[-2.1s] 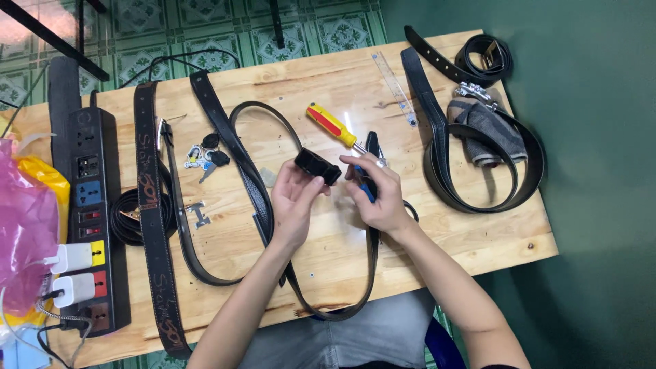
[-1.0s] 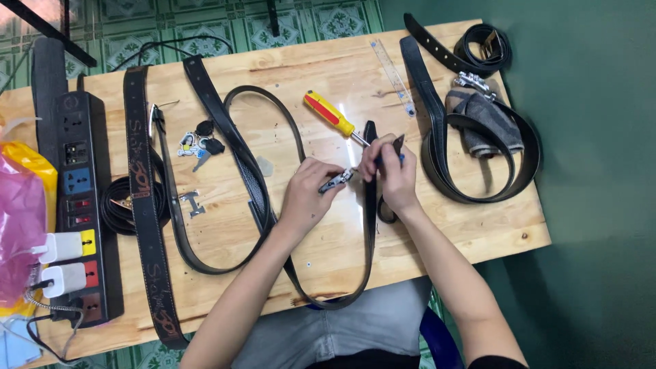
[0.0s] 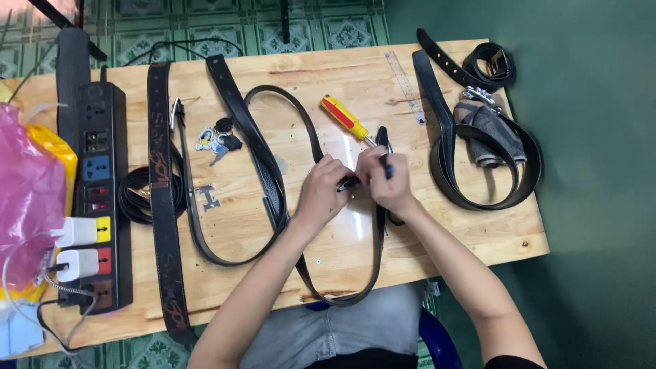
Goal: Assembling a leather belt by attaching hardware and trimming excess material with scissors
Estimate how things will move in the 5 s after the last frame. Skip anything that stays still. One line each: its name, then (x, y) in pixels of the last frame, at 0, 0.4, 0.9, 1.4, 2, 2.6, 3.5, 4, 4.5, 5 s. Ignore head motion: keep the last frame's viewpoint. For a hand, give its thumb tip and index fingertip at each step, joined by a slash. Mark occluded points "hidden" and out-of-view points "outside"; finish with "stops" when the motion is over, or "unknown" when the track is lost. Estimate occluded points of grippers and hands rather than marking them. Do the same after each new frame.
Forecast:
black belt buckle: (347, 182) (352, 179) (351, 174) (352, 170) (348, 166) (348, 167) (343, 162) (344, 168) (346, 176) (359, 190)
blue-handled cutting pliers: (388, 166) (418, 159) (384, 163) (385, 165) (381, 163) (383, 162) (387, 161) (395, 142) stops
left hand: (353, 185)/(354, 181) (356, 184)/(355, 174) (363, 178)/(351, 167) (349, 168)/(344, 162) (353, 170)/(338, 163) (353, 172)/(342, 157) (345, 165)/(342, 154) (346, 164)/(339, 163) (355, 183)/(346, 170) (357, 199)/(362, 184)
right hand: (368, 152)/(365, 178) (399, 138)/(388, 165) (366, 175)/(364, 159) (357, 178)/(359, 157) (355, 167)/(360, 154) (358, 164)/(360, 159) (372, 152)/(375, 141) (394, 155)/(411, 123) (390, 147)/(400, 145) (395, 147)/(401, 143)

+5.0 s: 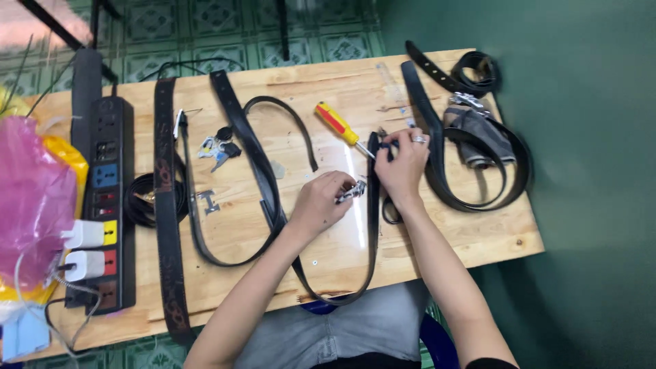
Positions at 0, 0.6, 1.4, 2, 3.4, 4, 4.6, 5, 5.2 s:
black belt buckle: (352, 192) (213, 217) (226, 224) stops
black-handled scissors: (391, 207) (391, 207) (391, 207) (391, 207) (391, 207) (400, 196) (403, 210) (402, 246) (401, 192)
plain black leather belt strap: (298, 269) (298, 269) (297, 273) (295, 260) (298, 255) (309, 263) (297, 265) (295, 263) (294, 258)
left hand: (349, 199)/(353, 183) (202, 225)/(206, 217) (312, 163)/(319, 158) (323, 169)/(327, 178) (332, 169)/(336, 158) (303, 150)/(318, 135) (338, 172)/(337, 153) (334, 175)/(330, 160) (317, 150)/(303, 152)
right hand: (384, 149)/(389, 145) (388, 154)/(390, 151) (352, 267)/(351, 258) (336, 177)/(334, 178) (343, 171)/(343, 170) (408, 178)/(411, 181) (405, 236)/(419, 237) (411, 273)/(399, 272) (374, 222)/(394, 198)

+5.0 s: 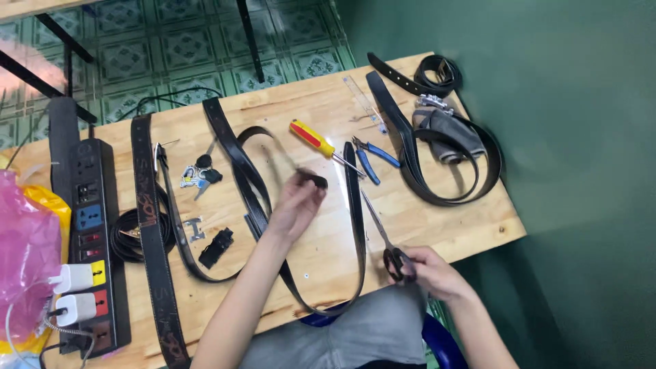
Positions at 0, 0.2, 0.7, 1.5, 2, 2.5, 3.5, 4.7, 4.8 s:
black-handled scissors: (387, 244) (379, 193) (321, 167) (329, 151) (333, 144) (323, 150) (330, 149) (317, 173) (318, 174)
plain black leather belt strap: (287, 276) (286, 271) (282, 263) (280, 256) (278, 260) (277, 258) (280, 256) (278, 249) (278, 247)
left hand: (314, 185)/(308, 172) (296, 164)/(283, 167) (284, 153)/(278, 146) (284, 153)/(276, 152) (283, 153)/(275, 153) (283, 153)/(278, 148) (288, 153)/(282, 148) (292, 136)/(288, 125) (293, 138)/(289, 127)
right hand: (399, 269)/(388, 270) (358, 225)/(374, 200) (306, 190)/(312, 173) (323, 165)/(320, 141) (320, 161)/(312, 147) (316, 165)/(311, 149) (320, 160)/(310, 155) (299, 182)/(302, 165) (301, 186)/(302, 169)

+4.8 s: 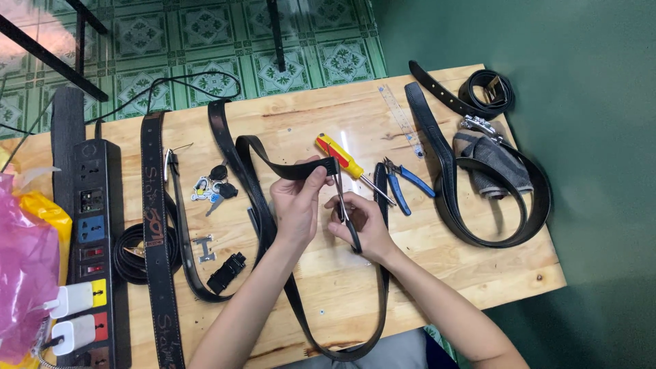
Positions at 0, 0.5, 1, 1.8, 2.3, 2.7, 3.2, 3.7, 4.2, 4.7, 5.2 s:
black-handled scissors: (343, 207) (348, 207) (348, 201) (345, 201) (347, 201) (350, 201) (349, 201) (352, 200) (363, 195) (351, 200) (336, 207)
left hand: (322, 171)/(318, 158) (331, 170)/(322, 160) (334, 174)/(324, 165) (333, 174)/(323, 165) (334, 172)/(326, 167) (340, 175)/(332, 170) (339, 173)/(331, 171) (344, 177)/(338, 173) (353, 179)/(346, 175) (334, 173)/(329, 174) (319, 188)/(313, 186)
right hand: (326, 227)/(328, 205) (331, 224)/(331, 207) (333, 221)/(333, 203) (332, 219)/(333, 202) (333, 220)/(333, 202) (336, 217)/(335, 200) (335, 218)/(335, 203) (336, 217)/(336, 203) (342, 206)/(343, 198) (336, 214)/(339, 201) (323, 217)/(326, 207)

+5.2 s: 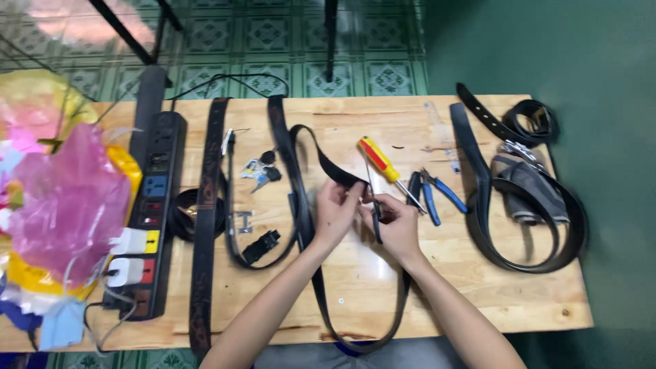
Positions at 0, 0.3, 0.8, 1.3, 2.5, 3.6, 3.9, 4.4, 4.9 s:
black-handled scissors: (374, 202) (377, 199) (384, 195) (399, 189) (393, 191) (374, 207) (376, 207) (371, 202) (372, 200)
plain black leather belt strap: (320, 290) (320, 288) (322, 285) (324, 283) (327, 269) (322, 273) (321, 278) stops
left hand: (359, 184)/(354, 182) (356, 181)/(353, 186) (358, 188)/(357, 187) (373, 199)/(369, 196) (363, 184)/(349, 190) (362, 184)/(354, 170) (351, 181)/(346, 168) (348, 182)/(344, 168) (355, 185)/(349, 174)
right hand: (361, 209)/(365, 201) (363, 207)/(365, 199) (367, 205)/(369, 194) (379, 203)/(382, 199) (376, 203)/(376, 200) (353, 218)/(358, 203) (358, 216)/(361, 200) (361, 216)/(367, 198) (361, 216)/(369, 196)

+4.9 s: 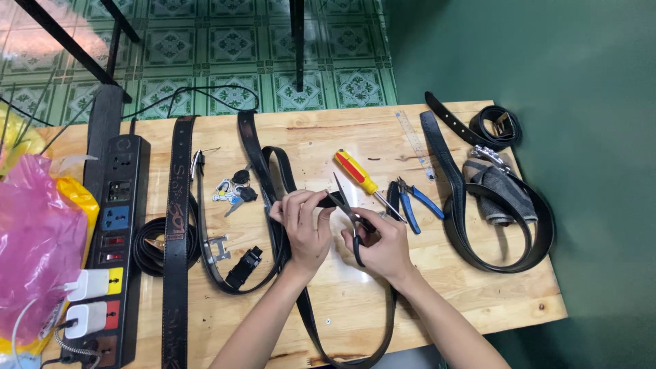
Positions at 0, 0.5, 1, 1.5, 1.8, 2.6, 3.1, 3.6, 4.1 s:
right hand: (342, 234)/(349, 212) (340, 234)/(347, 214) (342, 236)/(347, 218) (344, 233)/(350, 217) (344, 233)/(350, 219) (346, 235)/(348, 225) stops

